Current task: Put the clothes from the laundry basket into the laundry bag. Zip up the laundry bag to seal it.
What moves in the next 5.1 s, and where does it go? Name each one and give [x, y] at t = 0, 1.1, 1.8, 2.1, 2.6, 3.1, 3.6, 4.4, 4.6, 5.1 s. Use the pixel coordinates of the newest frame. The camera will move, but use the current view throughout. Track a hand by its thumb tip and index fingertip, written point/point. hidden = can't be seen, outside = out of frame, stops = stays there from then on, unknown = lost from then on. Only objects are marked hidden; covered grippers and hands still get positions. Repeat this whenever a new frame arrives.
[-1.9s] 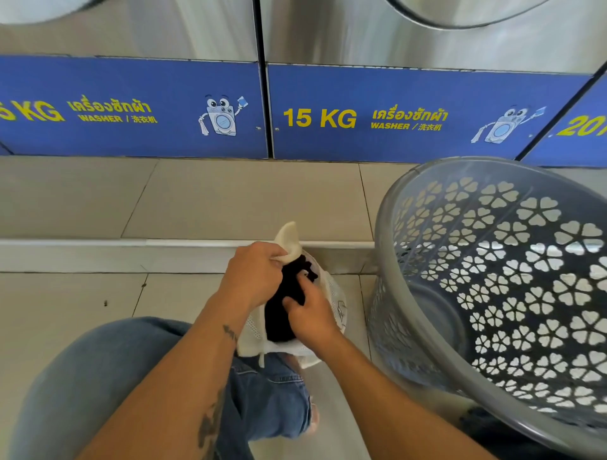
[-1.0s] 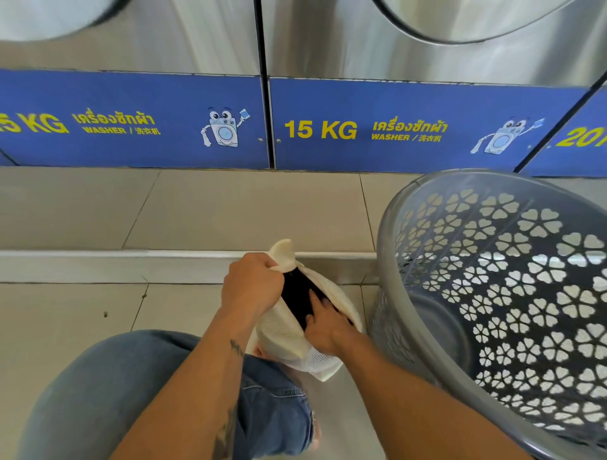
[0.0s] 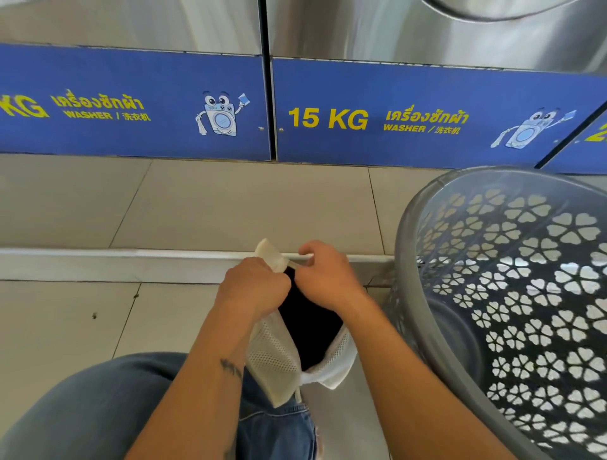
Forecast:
white mesh laundry bag: [296, 332] [296, 368] [304, 371] [300, 365] [297, 358] [299, 360] [318, 361] [318, 343] [321, 345] [320, 340]
black garment: [309, 322] [313, 357] [315, 360] [316, 369] [330, 363] hidden hidden hidden hidden hidden
left hand: [276, 283]/[276, 279] [289, 301]/[299, 289] [287, 288]/[298, 283] [276, 280]/[288, 275] [312, 286]/[286, 259] [269, 291]/[270, 282] [314, 353]/[310, 385] [321, 337]/[324, 352] [330, 339]/[331, 358] [326, 345]/[321, 365]
right hand: [302, 273]/[296, 257] [309, 299]/[302, 297] [319, 302]/[315, 296] [322, 319]/[321, 307] [330, 330]/[331, 314] [332, 413]/[323, 393] [327, 409]/[319, 406] [319, 387]/[317, 381] [320, 386]/[324, 382] [318, 386]/[317, 383]

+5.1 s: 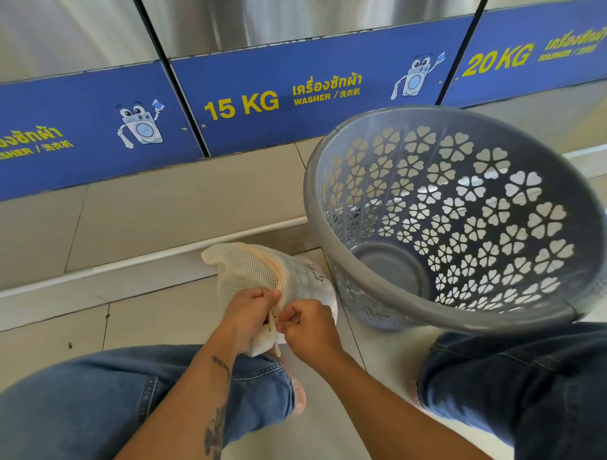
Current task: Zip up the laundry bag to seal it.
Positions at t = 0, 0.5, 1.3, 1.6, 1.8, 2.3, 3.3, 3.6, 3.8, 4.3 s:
left hand: [280, 291]/[280, 309] [283, 299]/[282, 311] [277, 295]/[279, 306] [274, 295]/[275, 304] [273, 295]/[276, 304] [274, 288]/[278, 299] [277, 325]/[286, 305] [281, 305]/[289, 311] [278, 295]/[291, 300] [279, 281]/[284, 274]
right hand: [281, 326]/[278, 323] [284, 327]/[272, 317] [277, 324]/[275, 327] [271, 339]/[271, 328] [267, 343]/[267, 328] [280, 310]/[276, 301] [285, 314]/[283, 312] [287, 314]/[277, 306] [287, 330]/[277, 313] [278, 371]/[272, 354]

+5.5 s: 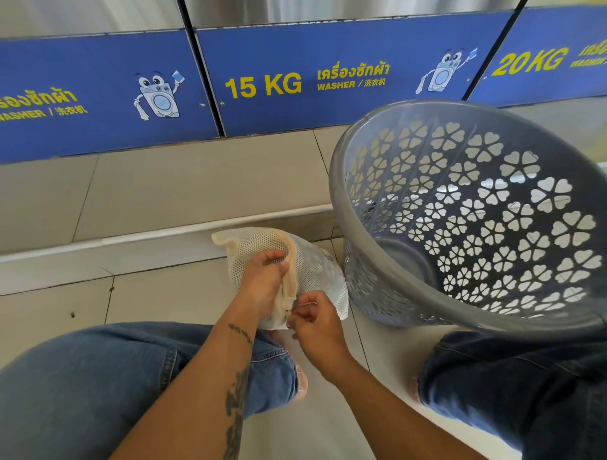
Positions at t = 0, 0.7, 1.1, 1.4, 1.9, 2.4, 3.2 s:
white mesh laundry bag: [286, 277] [283, 287] [236, 318] [236, 313] [257, 279] [226, 293] [205, 174]
left hand: [287, 264]/[288, 254] [275, 243]/[285, 236] [178, 259]/[189, 258] [175, 246]/[186, 254] [233, 260]/[200, 248] [207, 301]/[182, 270] [196, 169]/[174, 152]
right hand: [289, 320]/[297, 304] [313, 333]/[316, 302] [275, 327]/[280, 278] [252, 281]/[261, 244] [271, 226]/[290, 229] [228, 255]/[254, 235] [213, 155]/[235, 140]

